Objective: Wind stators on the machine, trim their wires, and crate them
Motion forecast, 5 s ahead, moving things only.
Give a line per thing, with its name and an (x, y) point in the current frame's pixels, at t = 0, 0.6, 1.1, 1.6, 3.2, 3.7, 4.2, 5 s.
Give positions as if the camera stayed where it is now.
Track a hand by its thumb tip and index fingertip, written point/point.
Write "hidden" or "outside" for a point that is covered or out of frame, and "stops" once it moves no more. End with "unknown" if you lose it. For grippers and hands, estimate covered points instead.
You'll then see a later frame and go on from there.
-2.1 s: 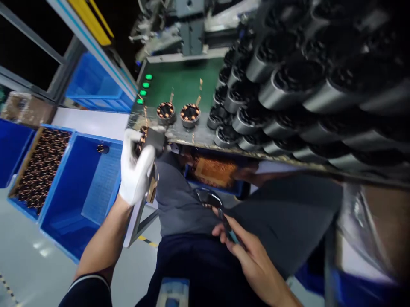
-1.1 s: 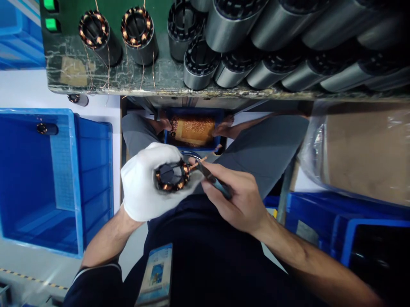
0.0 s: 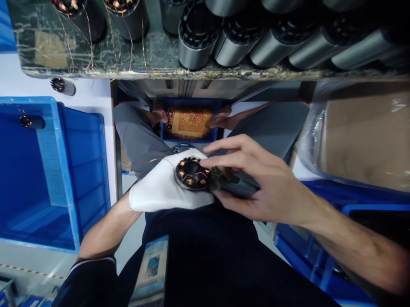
copper-wound stator: (192, 174) (193, 173) (199, 168) (207, 172) (149, 174) (41, 152) (34, 135) (34, 135)
copper-wound stator: (80, 15) (80, 15) (80, 15) (80, 15) (80, 15) (80, 15) (80, 15) (123, 127)
blue-handled wire cutters: (232, 181) (245, 185) (243, 178) (247, 166) hidden hidden hidden (218, 162)
left hand: (212, 201)/(211, 176) (208, 190)/(209, 178) (213, 184)/(204, 169) (215, 183)/(214, 174) (128, 193)/(118, 186) (26, 138)/(21, 140) (3, 121)/outside (176, 124)/(118, 58)
right hand: (217, 186)/(199, 167) (255, 184)/(213, 162) (252, 176)/(211, 155) (254, 166)/(214, 146) unknown

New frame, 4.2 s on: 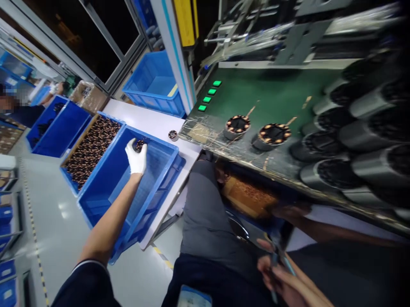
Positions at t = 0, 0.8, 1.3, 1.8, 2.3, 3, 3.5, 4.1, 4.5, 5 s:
copper-wound stator: (236, 127) (272, 214) (285, 258) (259, 226) (298, 256) (289, 273) (286, 266) (286, 263) (297, 274) (316, 295)
blue-handled wire cutters: hidden (341, 291) outside (303, 249) (368, 268) outside outside outside outside outside
left hand: (149, 141)/(141, 135) (350, 249)/(312, 185) (334, 303)/(346, 252) (282, 242)/(279, 220) unknown

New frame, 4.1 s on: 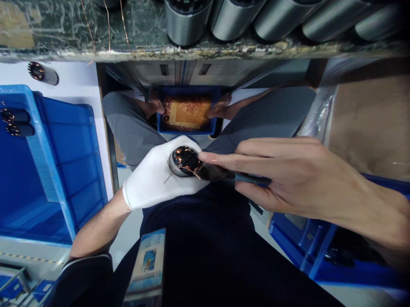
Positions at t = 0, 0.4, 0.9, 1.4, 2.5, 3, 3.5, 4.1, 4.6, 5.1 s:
copper-wound stator: (184, 161) (195, 163) (205, 169) (197, 160) (25, 155) (23, 145) stops
copper-wound stator: outside outside outside outside outside outside (51, 22) (148, 158) (154, 140) (189, 145)
blue-handled wire cutters: (231, 176) (230, 176) (237, 171) (218, 146) hidden (185, 171) (199, 169) (204, 165) (189, 137) (224, 120)
left hand: (203, 180)/(198, 163) (205, 176)/(196, 164) (211, 180)/(210, 174) (207, 146)/(211, 154) (14, 143)/(5, 144) outside (92, 26)/outside (187, 168)/(157, 150) (172, 142)/(151, 126) (153, 189)/(143, 138)
right hand: (236, 172)/(199, 156) (230, 172)/(197, 151) (233, 168)/(196, 148) (198, 175)/(193, 142) unknown

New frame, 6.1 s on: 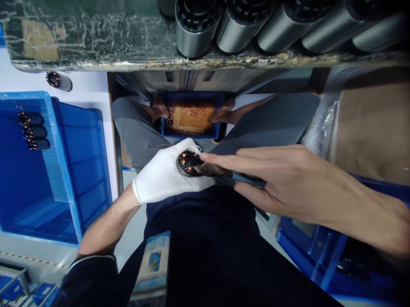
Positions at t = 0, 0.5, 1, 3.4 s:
copper-wound stator: (190, 164) (201, 162) (207, 165) (31, 167)
blue-handled wire cutters: (229, 175) (232, 172) (232, 162) (153, 179)
left hand: (214, 183)/(199, 164) (216, 174)/(199, 161) (217, 173)/(210, 161) (38, 161)/(35, 161)
right hand: (238, 172)/(203, 155) (237, 169)/(199, 151) (234, 163)/(203, 140) (173, 199)/(140, 167)

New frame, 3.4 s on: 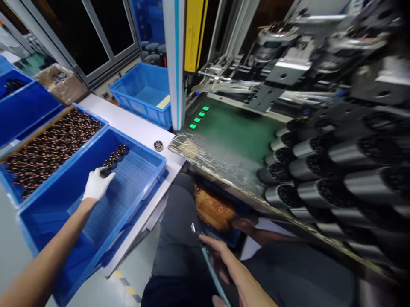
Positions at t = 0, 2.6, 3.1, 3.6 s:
copper-wound stator: (105, 171) hidden hidden (133, 180)
blue-handled wire cutters: (210, 264) hidden (198, 130) (198, 130)
bunch of black plastic end caps: hidden outside outside (344, 283)
right hand: outside/(200, 241) outside outside outside/(346, 279)

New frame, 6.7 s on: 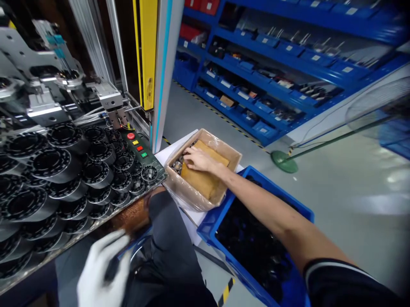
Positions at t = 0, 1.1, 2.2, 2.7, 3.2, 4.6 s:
bunch of black plastic end caps: hidden (147, 244) (95, 269) (124, 235) (153, 201) (223, 203)
brown paper divider sheet: (205, 172) (204, 175) (117, 243) (125, 234) (134, 225) (134, 225)
left hand: (128, 252)/(130, 238) (155, 245)/(150, 225) (111, 240)/(106, 237) unknown
right hand: (183, 168)/(180, 160) (190, 163)/(190, 160) (188, 236)/(176, 230) (235, 210)/(232, 195) (229, 213)/(232, 201) (247, 197)/(245, 193)

